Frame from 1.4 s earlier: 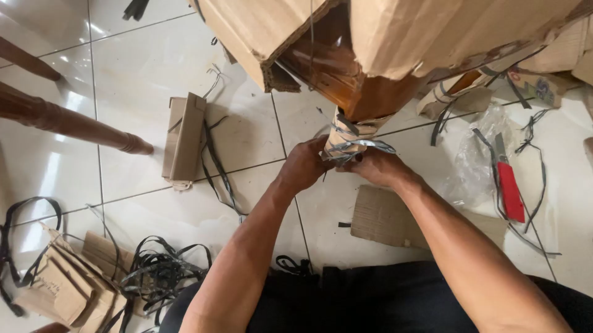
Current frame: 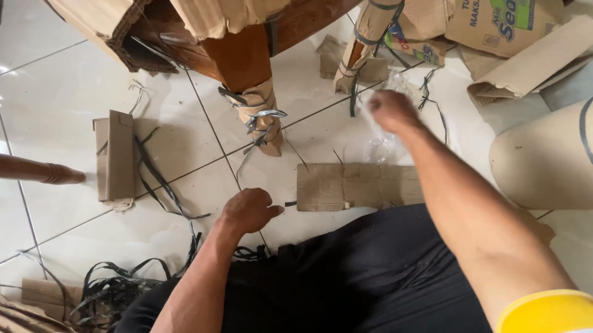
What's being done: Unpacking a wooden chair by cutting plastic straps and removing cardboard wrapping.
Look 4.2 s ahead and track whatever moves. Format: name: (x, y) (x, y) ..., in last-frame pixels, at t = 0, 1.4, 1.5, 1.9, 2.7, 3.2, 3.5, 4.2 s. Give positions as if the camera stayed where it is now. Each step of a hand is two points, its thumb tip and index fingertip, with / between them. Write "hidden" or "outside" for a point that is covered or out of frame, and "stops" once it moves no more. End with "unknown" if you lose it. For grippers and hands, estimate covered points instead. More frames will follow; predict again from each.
short gray plastic strap: (372, 106) (285, 134) (276, 137) (259, 142) (265, 170) (267, 162) (261, 167) (267, 166)
left hand: (280, 209)/(270, 204) (243, 149)/(235, 111) (239, 149)/(240, 109) (251, 147)/(253, 147) (280, 160)/(283, 164) (287, 161)/(291, 161) (280, 159)/(284, 160) (272, 160)/(279, 171)
right hand: (372, 110)/(369, 110) (290, 121)/(285, 122) (283, 126)/(283, 127) (286, 136)/(287, 131) (284, 185)/(279, 188) (278, 154)/(279, 154) (282, 152)/(285, 154) (291, 168)/(288, 169)

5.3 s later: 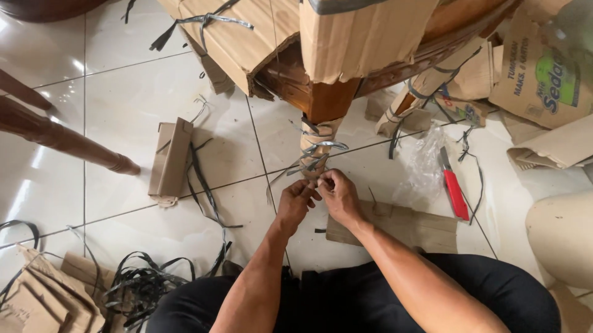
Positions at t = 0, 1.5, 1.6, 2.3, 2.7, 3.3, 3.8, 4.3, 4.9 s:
short gray plastic strap: (314, 179) (312, 184) (312, 184) (305, 175) (300, 173) (315, 173) stops
left hand: (312, 184)/(318, 186) (310, 187)/(311, 186) (307, 192)/(308, 190) (293, 166)/(300, 170) (289, 155)/(295, 167) (301, 166)/(297, 170) (307, 173)/(306, 180) stops
right hand: (322, 181)/(320, 179) (324, 190)/(318, 192) (326, 189)/(319, 192) (315, 193)/(312, 194) (312, 185)/(309, 192) (324, 181)/(319, 189) (323, 169)/(320, 173) (323, 168)/(319, 171) (317, 181)/(316, 189)

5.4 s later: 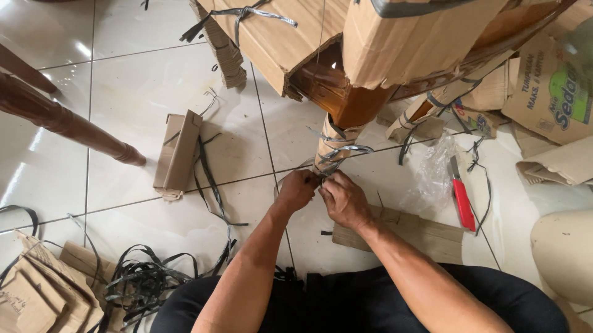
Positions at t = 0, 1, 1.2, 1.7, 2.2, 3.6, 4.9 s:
short gray plastic strap: (321, 178) (316, 180) (315, 176) (310, 170) (313, 182) (323, 178) (319, 182)
left hand: (318, 183)/(318, 184) (314, 190)/(313, 195) (304, 168)/(304, 178) (279, 126)/(280, 138) (307, 190)/(309, 193) (305, 185)/(303, 184) (319, 200)/(319, 199)
right hand: (322, 190)/(325, 192) (319, 189)/(327, 199) (318, 187)/(324, 197) (319, 183)/(320, 195) (319, 181)/(321, 196) (335, 184)/(329, 191) (327, 185)/(323, 186)

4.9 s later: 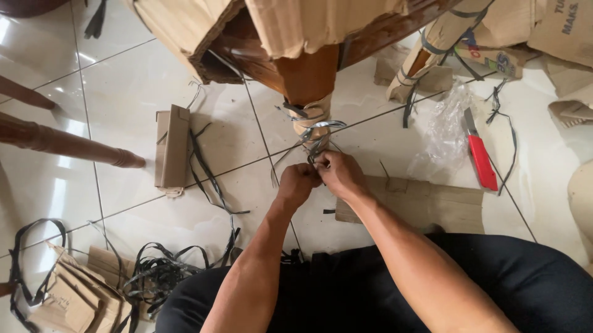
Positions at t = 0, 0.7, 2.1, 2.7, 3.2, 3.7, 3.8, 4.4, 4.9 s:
left hand: (318, 178)/(318, 176) (310, 165)/(312, 164) (307, 160)/(309, 160) (313, 158)/(312, 157) (309, 158)/(310, 163) (308, 157)/(309, 161) (309, 158)/(309, 161) (305, 158)/(309, 158) (308, 165)/(312, 160)
right hand: (318, 163)/(315, 164) (323, 178)/(315, 174) (319, 157)/(318, 158) (315, 158)/(316, 158) (317, 161)/(315, 159) (312, 157)/(315, 158) stops

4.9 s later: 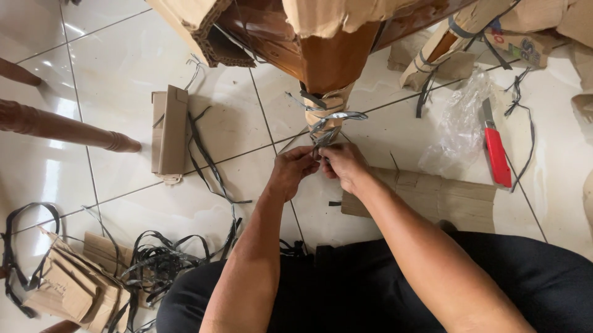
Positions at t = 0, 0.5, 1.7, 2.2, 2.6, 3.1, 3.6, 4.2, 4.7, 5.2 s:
short gray plastic strap: (317, 149) (318, 147) (319, 146) (320, 147) (320, 147) (319, 146) (322, 147) (328, 147) (313, 141) (394, 166)
left hand: (314, 156)/(318, 150) (314, 151)/(315, 149) (312, 153)/(316, 147) (312, 155)/(314, 148) (315, 158)/(311, 151) (309, 154)/(307, 146) (317, 151)/(323, 155) (320, 147)/(325, 154) (281, 147)/(283, 147) (236, 111)/(256, 93)
right hand: (317, 149)/(321, 157) (320, 150)/(320, 156) (317, 150)/(321, 156) (317, 151)/(320, 157) (313, 150)/(318, 157) (324, 150)/(325, 155) (327, 149)/(327, 154) (335, 165)/(324, 149) (353, 157)/(366, 115) (352, 160)/(355, 104)

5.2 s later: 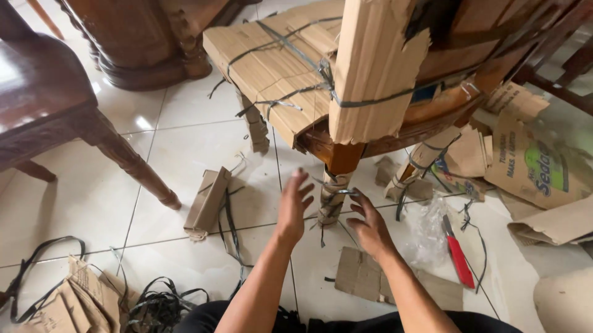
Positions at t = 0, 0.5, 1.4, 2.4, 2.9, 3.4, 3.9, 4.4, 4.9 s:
cardboard-wrapped wooden chair: (352, 97) (370, 85) (372, 69) (372, 78) (349, 77) (354, 119) (309, 131) stops
long dark plastic strap: (231, 222) (231, 222) (231, 222) (231, 222) (231, 222) (231, 222) (231, 222) (228, 232) (208, 199)
left hand: (297, 168)/(300, 168) (289, 90)/(289, 94) (285, 96)/(279, 100) (343, 177)/(319, 172) (243, 166)/(231, 147) (265, 170)/(255, 164) (211, 218)/(201, 223) (228, 232)/(225, 240) (205, 203)/(208, 197)
right hand: (350, 223)/(354, 189) (352, 212)/(365, 173) (323, 151)/(384, 116) (444, 133)/(452, 107) (449, 130)/(454, 111) (482, 121)/(470, 114) (431, 188)/(428, 192) (419, 192)/(420, 189) (412, 197)/(419, 194)

